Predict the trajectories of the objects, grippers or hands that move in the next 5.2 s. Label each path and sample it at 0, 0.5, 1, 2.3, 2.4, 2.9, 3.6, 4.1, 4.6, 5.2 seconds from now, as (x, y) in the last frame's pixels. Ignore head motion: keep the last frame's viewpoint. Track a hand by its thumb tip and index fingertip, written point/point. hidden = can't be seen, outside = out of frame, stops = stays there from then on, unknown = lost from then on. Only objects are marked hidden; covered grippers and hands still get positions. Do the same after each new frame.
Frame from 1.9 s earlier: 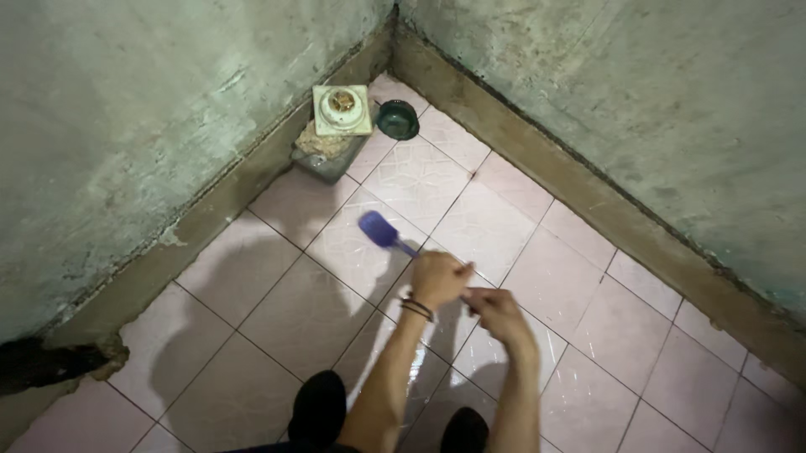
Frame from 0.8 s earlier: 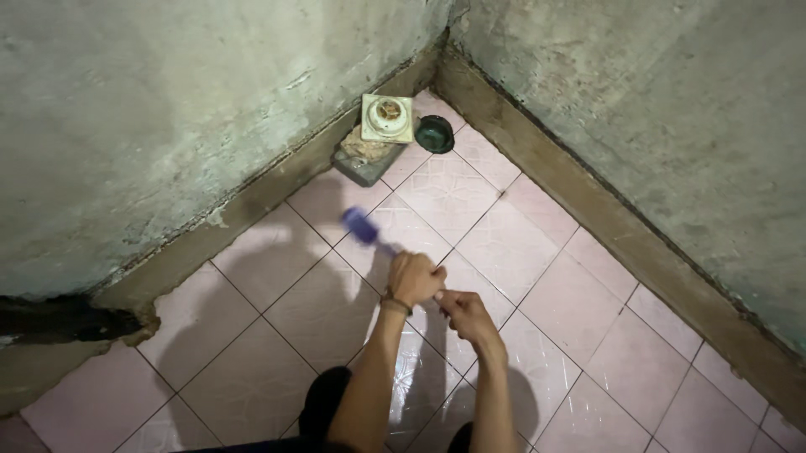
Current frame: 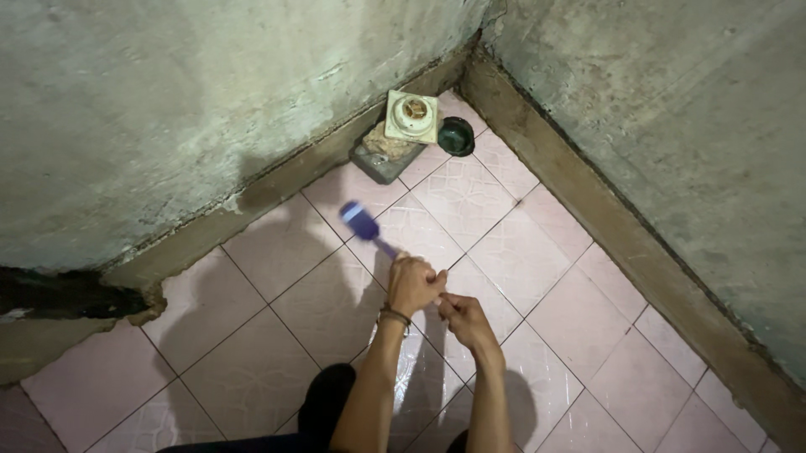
purple scrub brush: (389, 250) (378, 243) (363, 241) (371, 225) (358, 237) (369, 246) (391, 232) (390, 237) (399, 232) (390, 231)
left hand: (446, 271)/(429, 289) (433, 261)/(420, 275) (426, 255)/(413, 267) (419, 244)/(405, 254) (412, 249)/(402, 261) (428, 253)/(417, 267) (443, 251)/(428, 266) (443, 254)/(428, 268) (449, 253)/(432, 268) (440, 253)/(424, 271)
right hand: (436, 300)/(432, 306) (425, 291)/(419, 296) (422, 282)/(416, 289) (415, 271)/(411, 285) (415, 281)/(409, 289) (425, 284)/(429, 300) (432, 281)/(428, 282) (430, 283)/(425, 283) (439, 284)/(435, 289) (428, 282)/(424, 287)

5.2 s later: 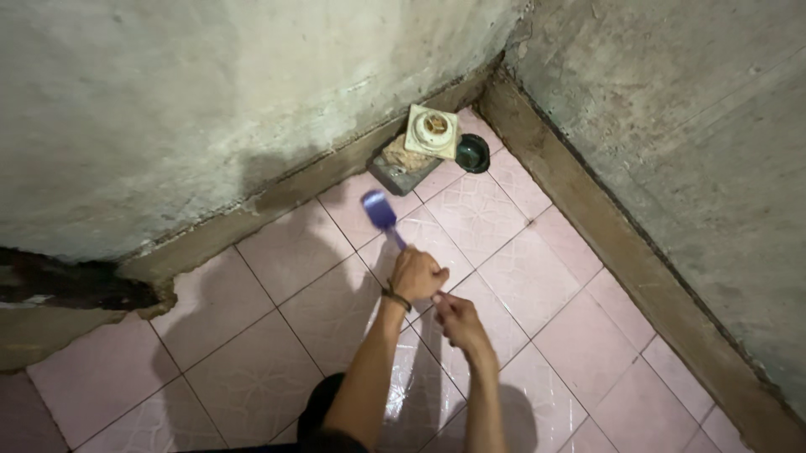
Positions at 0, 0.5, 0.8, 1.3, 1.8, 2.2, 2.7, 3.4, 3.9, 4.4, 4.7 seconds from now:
purple scrub brush: (401, 243) (390, 238) (397, 255) (427, 249) (422, 241) (383, 234) (386, 235) (376, 252) (384, 248) (395, 245) (405, 256)
left hand: (449, 269)/(431, 286) (437, 263)/(422, 274) (451, 266)/(437, 290) (480, 268)/(464, 283) (473, 262)/(457, 275) (431, 259)/(415, 270) (439, 260)/(423, 271) (432, 265)/(421, 280) (438, 264)/(425, 280) (448, 268)/(433, 280) (462, 271)/(450, 287)
right hand: (436, 297)/(430, 302) (421, 290)/(416, 301) (446, 300)/(442, 310) (474, 301)/(469, 298) (466, 296)/(462, 290) (417, 285)/(412, 282) (426, 287)/(424, 283) (425, 297)/(420, 300) (431, 297)/(427, 298) (437, 295)/(439, 314) (460, 302)/(453, 305)

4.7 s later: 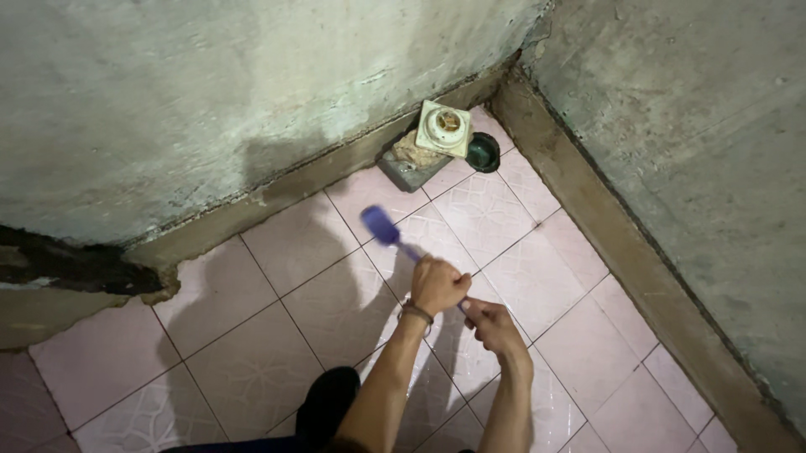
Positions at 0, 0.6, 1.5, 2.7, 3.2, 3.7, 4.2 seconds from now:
purple scrub brush: (413, 255) (432, 241) (405, 264) (402, 252) (405, 247) (424, 263) (426, 266)
left hand: (470, 273)/(456, 289) (478, 269)/(458, 280) (463, 279)/(453, 295) (459, 273)/(440, 282) (459, 267)/(442, 282) (485, 284)/(467, 301) (487, 282)/(476, 303)
right hand: (466, 305)/(459, 308) (468, 296)/(460, 306) (461, 311)/(457, 318) (455, 299)/(449, 314) (453, 295)/(448, 308) (480, 310)/(479, 329) (483, 317)/(478, 318)

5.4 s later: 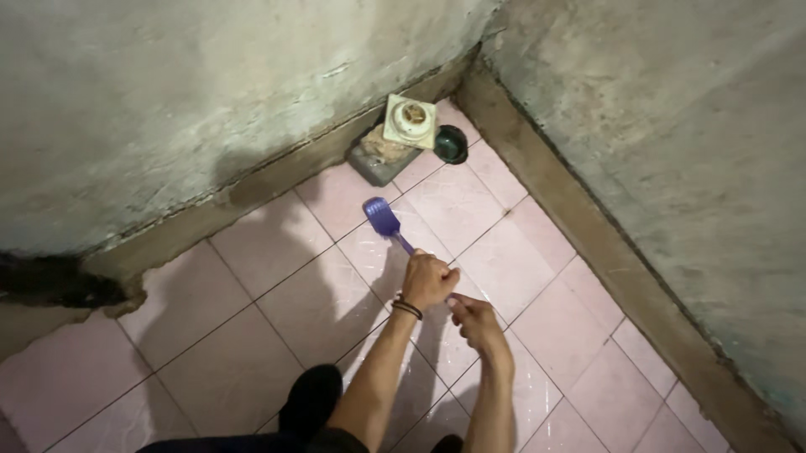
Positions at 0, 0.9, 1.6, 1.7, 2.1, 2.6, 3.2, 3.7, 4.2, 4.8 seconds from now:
purple scrub brush: (408, 248) (398, 270) (412, 256) (426, 250) (412, 284) (429, 258) (431, 223) (435, 225) (459, 272) (470, 290)
left hand: (460, 270)/(443, 286) (459, 286)/(441, 303) (466, 277)/(450, 295) (473, 275)/(454, 290) (477, 299)/(465, 319) (479, 288)/(456, 300) (409, 266)/(405, 262) (391, 260)/(392, 259) (401, 270)/(401, 273) (458, 322)/(447, 340)
right hand: (449, 299)/(446, 298) (452, 316)/(452, 330) (458, 309)/(454, 308) (461, 304)/(457, 301) (471, 330)/(469, 342) (464, 317)/(456, 321) (442, 273)/(441, 272) (441, 280)/(440, 279) (450, 335)/(446, 336) (451, 349)/(437, 355)

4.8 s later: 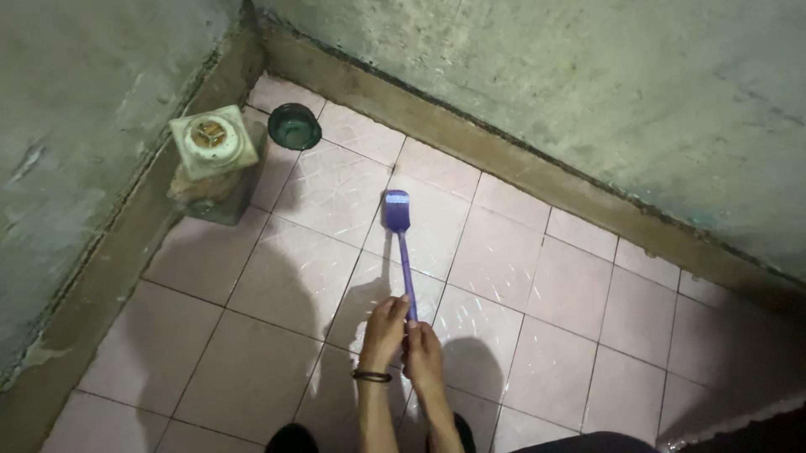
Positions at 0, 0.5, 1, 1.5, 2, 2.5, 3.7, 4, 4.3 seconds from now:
purple scrub brush: (404, 255) (378, 290) (372, 387) outside hidden hidden hidden hidden outside
left hand: (406, 295)/(406, 315) (384, 354)/(382, 357) (378, 451)/(378, 447) outside outside unknown
right hand: (413, 322)/(403, 334) (392, 373)/(374, 375) outside outside outside unknown

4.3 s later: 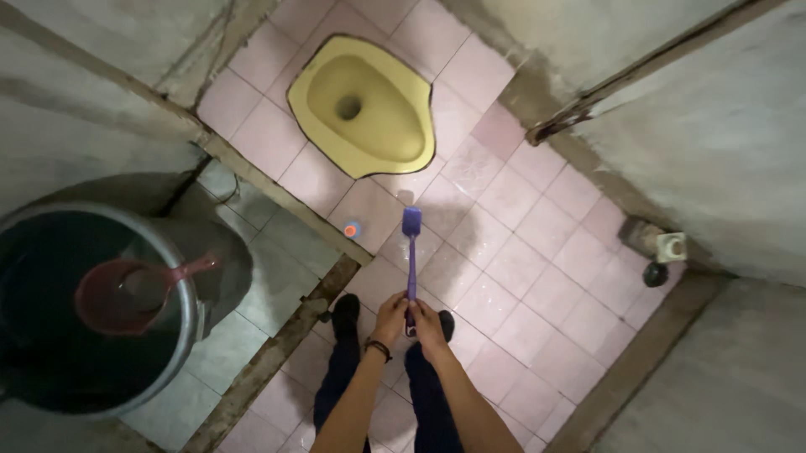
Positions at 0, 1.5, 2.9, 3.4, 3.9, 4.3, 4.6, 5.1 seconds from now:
purple scrub brush: (412, 263) (423, 216) (411, 269) stops
red plastic water dipper: (126, 297) (126, 297) (239, 328) (245, 305) (232, 310) (236, 314) (227, 309) (307, 271)
left hand: (407, 298)/(408, 291) (400, 258)/(398, 252) (277, 340)/(271, 332) (284, 328)/(289, 323) (277, 325)/(276, 321) (276, 328)/(276, 325) (260, 338)/(265, 332) (326, 331)/(327, 325)
right hand: (412, 302)/(405, 300) (407, 258)/(408, 256) (285, 321)/(284, 315) (280, 322)/(288, 315) (275, 314)/(276, 305) (266, 317)/(272, 316) (268, 322)/(272, 332) (344, 317)/(338, 321)

